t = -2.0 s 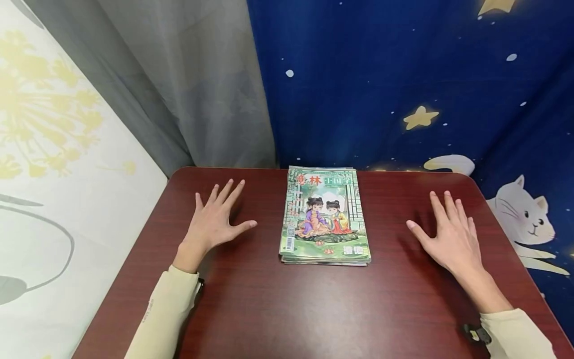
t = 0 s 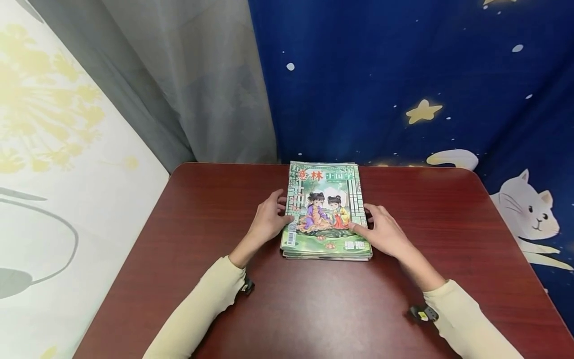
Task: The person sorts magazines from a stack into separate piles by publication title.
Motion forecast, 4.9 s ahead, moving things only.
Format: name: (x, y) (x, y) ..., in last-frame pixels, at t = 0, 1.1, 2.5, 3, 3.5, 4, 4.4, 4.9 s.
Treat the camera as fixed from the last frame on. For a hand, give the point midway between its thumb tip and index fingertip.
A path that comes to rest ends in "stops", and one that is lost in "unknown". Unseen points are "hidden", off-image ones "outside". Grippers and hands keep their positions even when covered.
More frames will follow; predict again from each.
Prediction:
green magazine with two girls on the cover: (326, 207) (330, 205) (385, 205) (411, 201) (417, 206) (407, 208) stops
left hand: (282, 203) (291, 200) (342, 200) (368, 201) (376, 206) (371, 211) (369, 217) (368, 220)
right hand: (352, 214) (357, 219) (418, 206) (447, 201) (450, 203) (442, 204) (441, 210) (440, 213)

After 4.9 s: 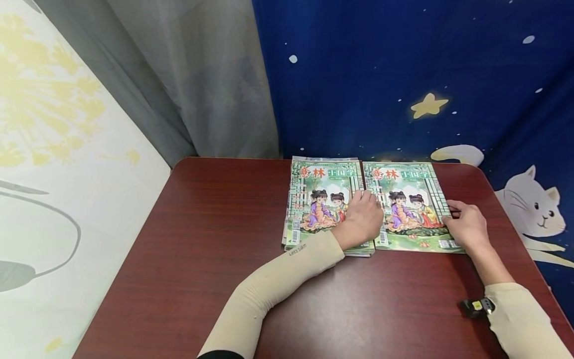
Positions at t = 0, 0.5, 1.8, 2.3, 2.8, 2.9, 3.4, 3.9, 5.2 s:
green magazine with two girls on the cover: (327, 202) (327, 202) (327, 202) (328, 203) (329, 202) (330, 203) (332, 203) (342, 205) (421, 203)
left hand: (370, 217) (380, 218) (289, 201) (285, 205) (287, 204) (287, 206) (291, 203) (301, 199) (378, 207)
right hand: (444, 210) (437, 208) (367, 214) (358, 210) (355, 211) (356, 211) (359, 209) (372, 206) (457, 210)

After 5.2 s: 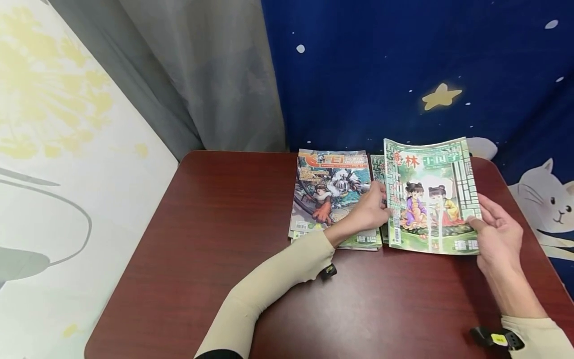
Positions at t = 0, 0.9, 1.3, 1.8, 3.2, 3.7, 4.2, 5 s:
left hand: (386, 201) (390, 210) (389, 203) (390, 210) (378, 190) (314, 172) (287, 188) (293, 192)
right hand: (468, 205) (470, 203) (472, 205) (471, 201) (427, 196) (392, 207) (374, 205) (362, 207)

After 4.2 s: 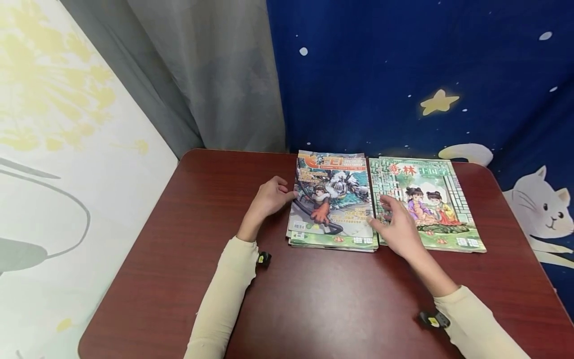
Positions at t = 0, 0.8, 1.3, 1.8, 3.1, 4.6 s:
magazine with orange title and fantasy cover: (332, 193) (333, 192) (335, 191) (339, 190) (289, 183) (252, 189)
left hand: (286, 188) (292, 192) (296, 187) (303, 184) (255, 174) (213, 189)
right hand: (371, 206) (360, 209) (360, 208) (370, 209) (316, 193) (272, 195)

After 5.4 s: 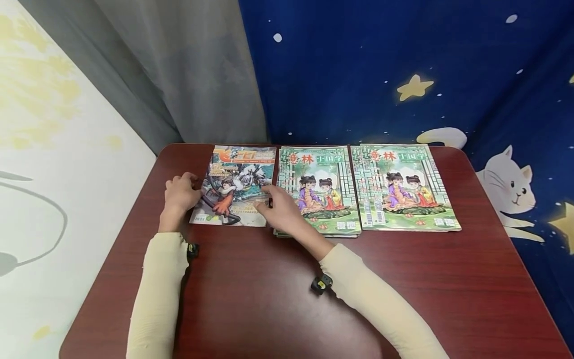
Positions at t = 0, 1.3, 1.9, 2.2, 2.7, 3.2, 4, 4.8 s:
green magazine with two girls on the cover: (317, 188) (317, 188) (316, 188) (317, 188) (318, 188) (318, 188) (323, 185) (340, 186)
left hand: (191, 185) (278, 182) (282, 184) (282, 182) (277, 177) (280, 174) (283, 170) (301, 170)
right hand: (253, 195) (343, 182) (344, 188) (343, 189) (344, 188) (345, 189) (354, 179) (368, 172)

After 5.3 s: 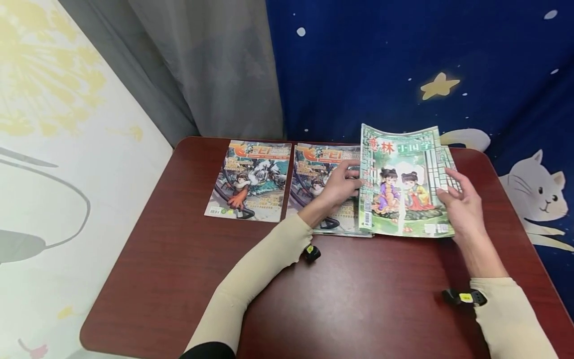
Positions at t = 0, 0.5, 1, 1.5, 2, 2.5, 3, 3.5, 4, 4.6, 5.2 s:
green magazine with two girls on the cover: (404, 183) (440, 188) (441, 191) stops
left hand: (358, 171) (399, 179) (408, 196) (406, 202) (406, 201) (403, 204) (404, 204) (402, 201) (396, 203) (332, 183) (279, 179)
right hand: (437, 177) (474, 184) (480, 184) (478, 193) (477, 198) (475, 197) (474, 199) (472, 198) (439, 190) (400, 197) (369, 196)

